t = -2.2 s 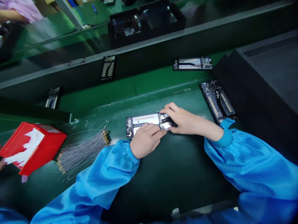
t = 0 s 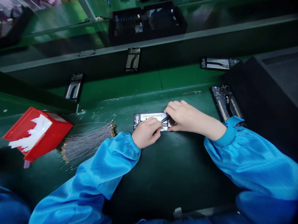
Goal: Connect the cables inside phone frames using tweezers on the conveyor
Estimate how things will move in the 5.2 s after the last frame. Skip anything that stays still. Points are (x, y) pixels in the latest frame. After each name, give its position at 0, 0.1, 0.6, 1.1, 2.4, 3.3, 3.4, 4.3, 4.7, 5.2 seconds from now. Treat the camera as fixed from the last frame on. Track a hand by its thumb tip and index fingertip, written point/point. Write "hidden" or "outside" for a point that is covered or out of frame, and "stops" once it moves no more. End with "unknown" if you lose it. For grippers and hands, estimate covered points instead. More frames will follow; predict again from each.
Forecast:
black tweezers: (166, 119) (165, 119) (164, 121) (171, 115) hidden (169, 135) (169, 135) (170, 120) (173, 119) (175, 117)
open phone frame: (155, 122) (155, 122) (155, 123) (158, 123) (178, 50) stops
open phone frame: (133, 60) (133, 60) (133, 60) (133, 60) (153, 102) (183, 126) (183, 126) hidden (178, 119) (172, 115)
left hand: (158, 129)/(161, 131) (159, 129)/(162, 130) (159, 132)/(163, 134) (157, 130)/(161, 132) (151, 136)/(156, 125) (116, 129)/(114, 122) (115, 133)/(111, 121) (151, 124)/(155, 118) (153, 126)/(154, 128) (156, 126)/(154, 129)
right hand: (169, 126)/(168, 116) (168, 126)/(168, 116) (170, 126)/(164, 115) (166, 119)/(166, 110) (162, 123)/(158, 114) (163, 132)/(168, 129) (163, 132)/(167, 130) (165, 119)/(161, 121) (165, 123)/(163, 122) (165, 122)/(165, 121)

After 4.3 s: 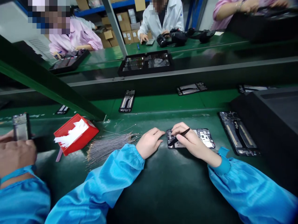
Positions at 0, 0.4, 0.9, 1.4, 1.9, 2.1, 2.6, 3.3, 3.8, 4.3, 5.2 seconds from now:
black tweezers: (180, 136) (183, 137) (185, 135) (185, 135) (181, 145) (181, 144) (210, 138) (207, 152) (207, 154) (207, 150) (189, 144)
open phone frame: (191, 139) (188, 133) (185, 131) (185, 131) (186, 132) (191, 136) (180, 137) (176, 136) (175, 136) (175, 138) (178, 136)
thin gray antenna cable: hidden hidden (167, 140) (168, 140) (168, 142) (168, 141) (178, 163) (184, 151) (184, 151) (184, 151) hidden
left hand: (162, 139)/(166, 134) (164, 141)/(165, 143) (167, 142)/(164, 144) (166, 142)/(164, 145) (167, 143)/(164, 145) (165, 141)/(163, 143) (172, 155)/(170, 157) (180, 150)/(177, 152) (179, 151)/(177, 153) (179, 149)/(177, 151) (178, 155)/(183, 154)
right hand: (176, 135)/(172, 137) (176, 139)/(174, 138) (175, 138)/(175, 137) (175, 138)/(174, 137) (173, 144)/(171, 145) (175, 142)/(173, 143) (202, 141)/(202, 140) (195, 153)/(193, 151) (195, 155)/(192, 153) (196, 149)/(192, 149) (189, 149)/(180, 130)

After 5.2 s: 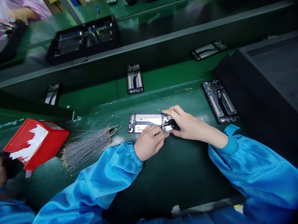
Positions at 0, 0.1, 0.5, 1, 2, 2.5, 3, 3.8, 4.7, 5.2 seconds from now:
black tweezers: (174, 124) (173, 124) (172, 122) (171, 122) (160, 115) (160, 117) (160, 116) (158, 118) hidden hidden
open phone frame: (151, 123) (151, 123) (151, 124) (149, 124) (145, 124) (145, 125) (145, 124) (146, 125) (147, 125) (133, 79)
open phone frame: (135, 79) (135, 79) (135, 79) (135, 79) (135, 79) (135, 79) (135, 79) (135, 79) (165, 69) (170, 66)
left hand: (164, 137)/(169, 135) (164, 137)/(169, 136) (155, 135)/(162, 133) (156, 133)/(163, 134) (154, 134)/(160, 135) (153, 134)/(160, 136) (153, 134)/(160, 136) (153, 130)/(154, 132) (162, 144)/(167, 135) (141, 119)/(142, 109)
right hand: (174, 129)/(162, 112) (173, 129)/(162, 112) (172, 130)/(162, 115) (170, 130)/(163, 115) (164, 129)/(162, 115) (164, 129)/(163, 118) (164, 128)/(162, 117) (163, 129)/(163, 118) (165, 92)/(171, 82) (166, 80)/(175, 71)

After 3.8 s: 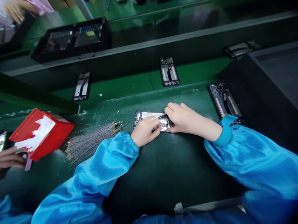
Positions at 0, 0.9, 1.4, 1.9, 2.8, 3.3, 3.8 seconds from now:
black tweezers: (163, 116) hidden hidden (165, 118) (171, 114) stops
open phone frame: (155, 121) (158, 121) (145, 76) stops
open phone frame: (169, 72) (175, 69) (179, 68) (173, 96) (174, 109) stops
left hand: (159, 128)/(159, 130) (167, 142)/(172, 134) (146, 116)/(148, 107) (114, 113)/(114, 113) (153, 121)/(151, 123) stops
right hand: (168, 128)/(168, 117) (172, 91)/(177, 83) (173, 81)/(182, 72) (165, 117)/(168, 113) (162, 117)/(160, 117) stops

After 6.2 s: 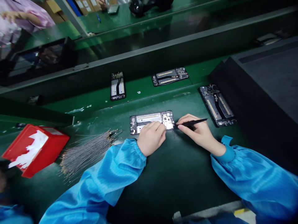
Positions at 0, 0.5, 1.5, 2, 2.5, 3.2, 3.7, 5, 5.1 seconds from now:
black tweezers: (192, 123) (191, 129) (189, 134) (191, 122) (190, 123) (184, 117) (175, 122) (171, 119) (172, 120)
left hand: (164, 131)/(163, 132) (164, 131)/(163, 132) (163, 130)/(163, 132) (163, 130)/(163, 132) (163, 130)/(163, 132) (163, 129)/(163, 130) (163, 129)/(166, 127) (157, 132)/(165, 131) (158, 133)/(166, 131)
right hand: (180, 126)/(178, 126) (178, 130)/(176, 129) (177, 134)/(175, 134) (179, 125)/(178, 126) (179, 126)/(177, 127) (179, 120)/(172, 120) (174, 126)/(162, 115) (172, 126)/(161, 114) (172, 127)/(161, 114)

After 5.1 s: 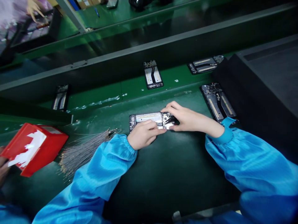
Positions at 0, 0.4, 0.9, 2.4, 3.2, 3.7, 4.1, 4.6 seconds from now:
black tweezers: (172, 119) (169, 119) (170, 118) (163, 116) (158, 116) (160, 117) (157, 117) (162, 117)
left hand: (157, 132)/(166, 130) (155, 133)/(164, 132) (157, 133)/(164, 131) (155, 132)/(162, 133) (155, 127)/(157, 130) (155, 128)/(156, 131) (155, 133)/(157, 136) (155, 134)/(156, 135)
right hand: (172, 126)/(161, 113) (171, 127)/(159, 113) (171, 127)/(160, 112) (166, 127)/(158, 109) (163, 126)/(154, 110) (163, 128)/(154, 110) (165, 126)/(153, 111) (162, 125)/(156, 110)

